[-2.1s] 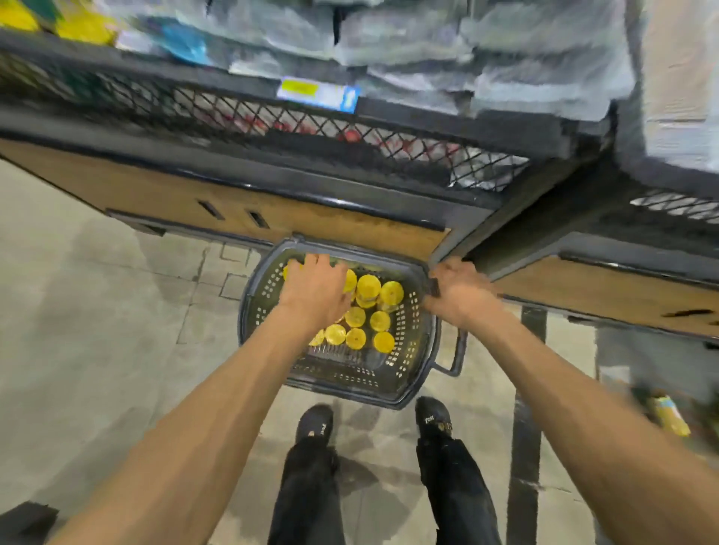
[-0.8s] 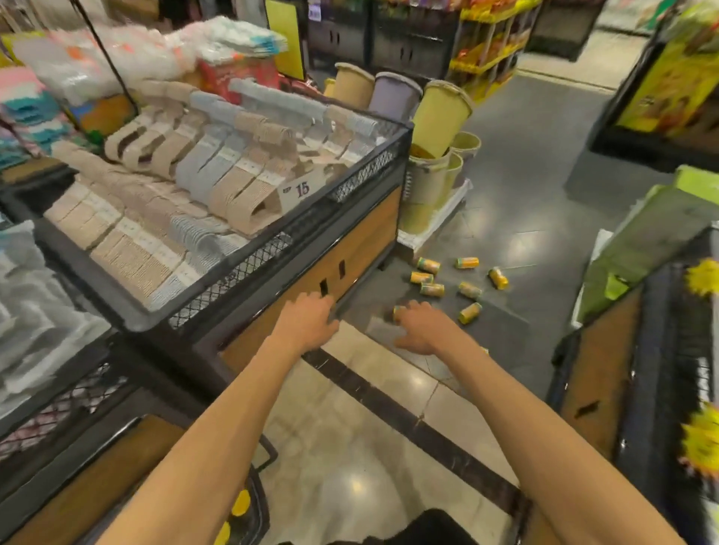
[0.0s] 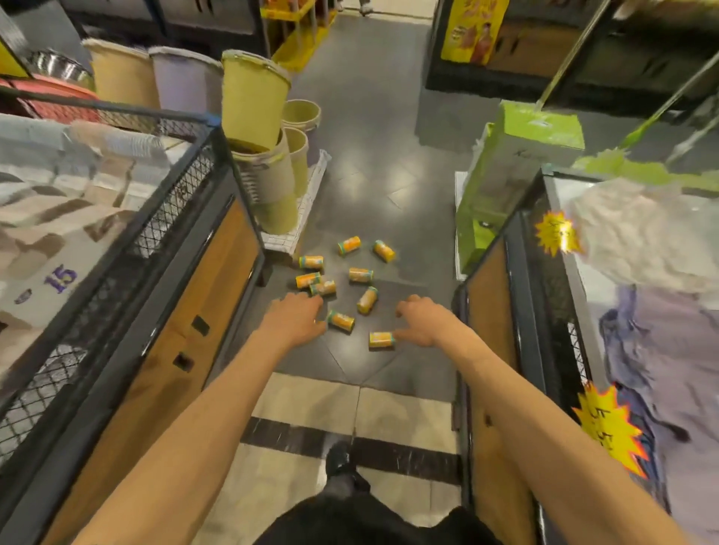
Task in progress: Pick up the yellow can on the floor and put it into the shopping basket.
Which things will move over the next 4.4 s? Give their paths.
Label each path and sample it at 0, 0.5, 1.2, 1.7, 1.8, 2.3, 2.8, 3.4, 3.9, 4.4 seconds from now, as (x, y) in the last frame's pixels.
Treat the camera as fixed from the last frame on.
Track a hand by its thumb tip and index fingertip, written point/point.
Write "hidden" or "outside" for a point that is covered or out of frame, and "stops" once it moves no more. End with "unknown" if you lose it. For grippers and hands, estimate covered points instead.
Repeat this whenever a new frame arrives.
yellow can with teal band: (340, 321) (340, 321) (340, 321) (340, 321) (340, 321) (341, 319) (336, 319) (334, 285) (329, 247) (259, 347)
yellow can with teal band: (382, 339) (382, 339) (382, 339) (382, 339) (382, 339) (383, 339) (375, 333) (372, 282) (367, 229) (285, 286)
left hand: (328, 321)/(318, 306) (348, 266)/(342, 260) (356, 279)/(353, 277) (348, 313)/(350, 308) (349, 317)/(350, 310) (349, 330)/(353, 317) (340, 327)/(342, 318) (340, 295)/(331, 281) (347, 250)/(318, 241) (283, 325)/(235, 352)
right hand: (394, 331)/(399, 311) (393, 273)/(396, 265) (390, 285)/(393, 282) (371, 328)/(374, 322) (371, 332)/(374, 325) (370, 345)/(372, 332) (366, 336)/(375, 324) (361, 279)/(374, 270) (362, 231)/(364, 213) (292, 300)/(273, 272)

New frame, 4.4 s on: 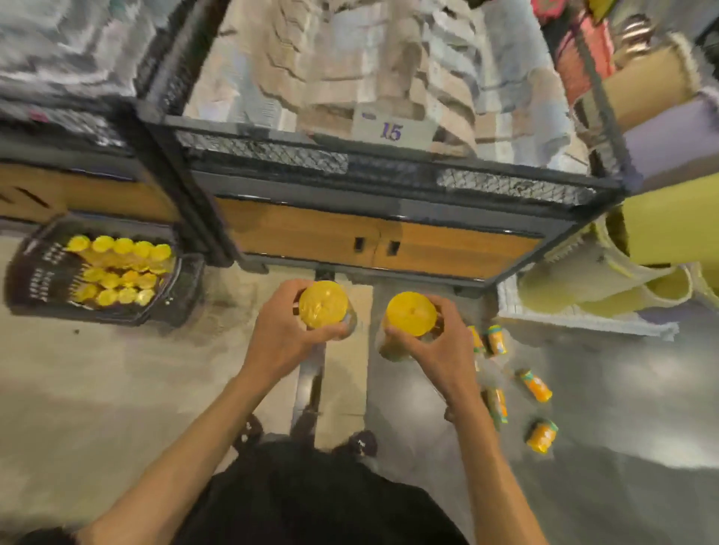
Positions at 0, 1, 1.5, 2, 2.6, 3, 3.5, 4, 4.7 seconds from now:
yellow can with teal band: (326, 307) outside outside outside (14, 246) (63, 257) (80, 261) (82, 263) (81, 269)
yellow can with teal band: (409, 319) outside outside outside (49, 247) (88, 260) (96, 261) stops
left hand: (349, 327)/(321, 285) outside outside outside (1, 248)/(3, 232) (52, 264)/(54, 245) (76, 265)/(70, 250) (79, 265)/(70, 252) (13, 240)/(14, 234)
right hand: (388, 331)/(419, 302) outside outside outside (19, 251)/(51, 235) (67, 267)/(91, 252) (80, 267)/(103, 253) (81, 265)/(107, 253) (65, 255)/(87, 248)

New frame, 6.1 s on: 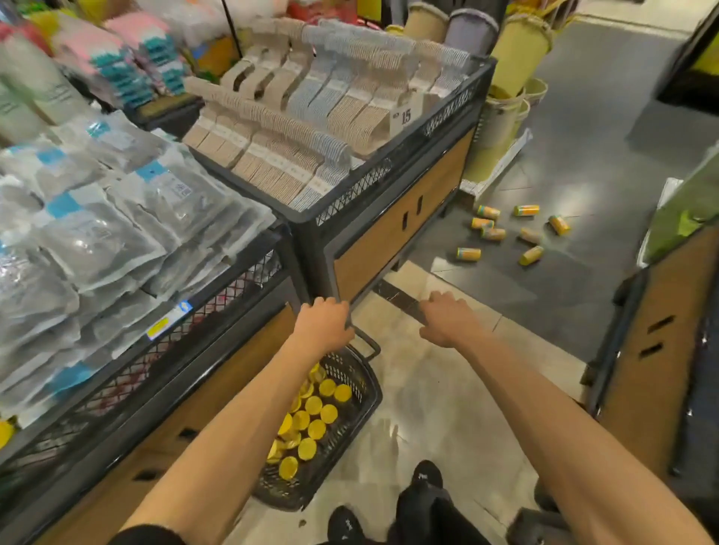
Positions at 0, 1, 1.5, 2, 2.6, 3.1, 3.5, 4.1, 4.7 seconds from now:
yellow can with teal band: (469, 254) (469, 254) (469, 254) (469, 254) (469, 254) (469, 254) (469, 254) (467, 255) (507, 217)
yellow can with teal band: (531, 255) (531, 255) (531, 255) (531, 255) (531, 255) (531, 255) (531, 255) (531, 257) (549, 220)
left hand: (353, 326)/(343, 312) (533, 234)/(523, 221) (564, 168)/(553, 161) (577, 152)/(565, 149) (561, 166)/(552, 166) (503, 229)/(498, 226) (483, 254)/(479, 247) (481, 262)/(475, 254) (514, 220)/(502, 214)
right hand: (423, 326)/(425, 310) (599, 253)/(602, 242) (630, 190)/(631, 184) (637, 160)/(634, 158) (610, 175)/(604, 174) (554, 230)/(549, 226) (530, 255)/(524, 250) (526, 265)/(517, 256) (547, 221)/(549, 215)

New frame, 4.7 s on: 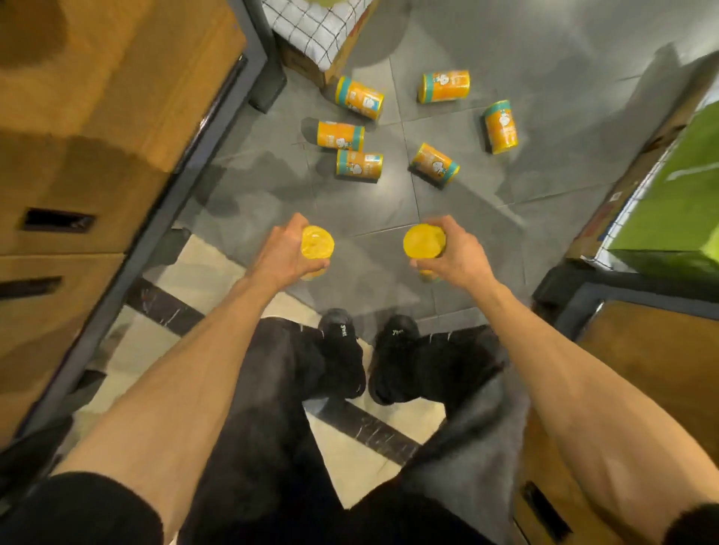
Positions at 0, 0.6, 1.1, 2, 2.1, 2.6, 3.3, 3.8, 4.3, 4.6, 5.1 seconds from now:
yellow can with teal band: (316, 246) (167, 441) hidden hidden hidden hidden outside outside outside outside outside
yellow can with teal band: (425, 245) (505, 328) hidden hidden hidden hidden outside outside outside outside outside
left hand: (327, 267)/(305, 234) (292, 459)/(131, 343) unknown
right hand: (411, 266)/(428, 228) (460, 426)/(482, 246) unknown

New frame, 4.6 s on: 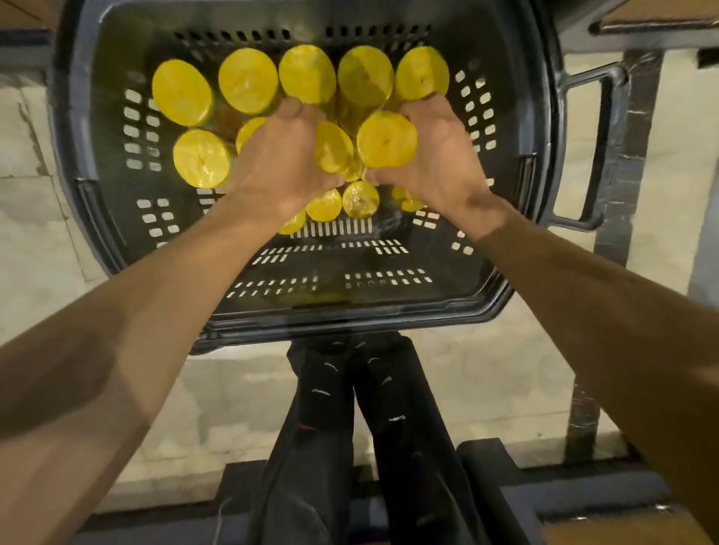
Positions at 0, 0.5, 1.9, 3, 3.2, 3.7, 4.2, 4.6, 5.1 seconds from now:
right hand: (366, 176)/(391, 123) (359, 168)/(386, 106) unknown

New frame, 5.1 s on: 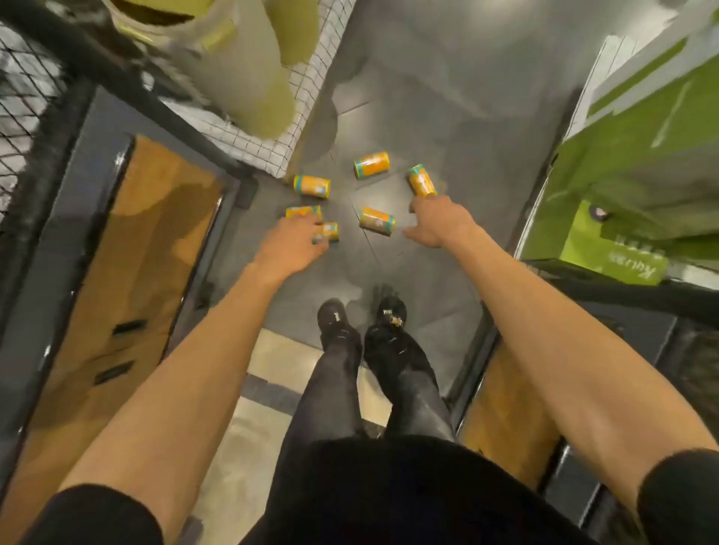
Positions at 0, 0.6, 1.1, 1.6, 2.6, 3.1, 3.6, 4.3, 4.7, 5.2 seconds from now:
yellow can with teal band: (326, 231) (326, 231) (320, 231) (320, 234) (265, 268) (219, 470) outside outside outside outside
yellow can with teal band: (377, 220) (377, 220) (377, 219) (377, 223) (335, 248) (254, 350) outside outside outside outside
left hand: (325, 240)/(317, 225) (328, 234)/(325, 223) (338, 239)/(336, 220) (339, 238)/(330, 224) (282, 275)/(248, 253) (244, 469)/(184, 468) outside outside outside outside
right hand: (405, 227)/(418, 208) (370, 223)/(377, 212) (357, 227)/(364, 209) (357, 235)/(368, 215) (312, 260)/(328, 226) (267, 391)/(233, 327) outside outside outside outside

